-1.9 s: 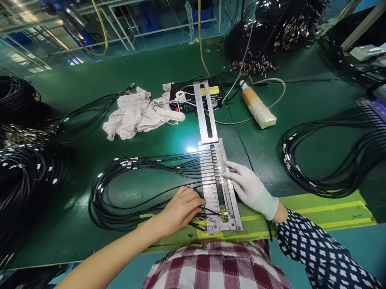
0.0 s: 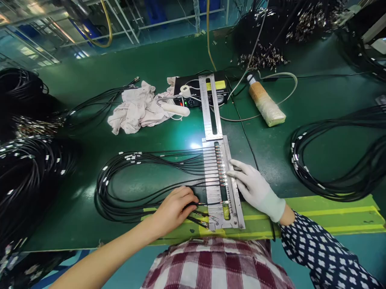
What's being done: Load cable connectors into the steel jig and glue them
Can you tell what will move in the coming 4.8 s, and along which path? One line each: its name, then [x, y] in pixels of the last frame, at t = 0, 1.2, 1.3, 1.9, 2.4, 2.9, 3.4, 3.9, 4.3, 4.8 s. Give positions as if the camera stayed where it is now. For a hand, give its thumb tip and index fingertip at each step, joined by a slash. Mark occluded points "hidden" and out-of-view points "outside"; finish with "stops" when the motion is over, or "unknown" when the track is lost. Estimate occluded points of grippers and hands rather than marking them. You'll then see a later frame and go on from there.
black cable with metal connector: [205, 204] [213, 188] stops
black cable with metal connector: hidden [209, 201] [209, 201] [209, 198] [216, 194] [215, 194] [211, 194] stops
black cable with metal connector: hidden hidden hidden hidden hidden hidden [194, 212] [214, 202] [214, 199] [215, 196]
left hand: [194, 204]/[196, 204] [203, 192]/[216, 189] [201, 192]/[214, 189] [201, 202]/[208, 202] [205, 195]/[217, 194] [206, 198]/[217, 193] [189, 203]/[190, 203] [205, 203]/[210, 202] [205, 204]/[215, 199] [207, 202]/[217, 198]
right hand: [237, 179]/[227, 173] [245, 198]/[228, 188] [246, 198]/[227, 189] [243, 193]/[228, 183] [241, 193]/[231, 183] [245, 198]/[228, 192] [243, 195]/[228, 191] [243, 193]/[229, 182] stops

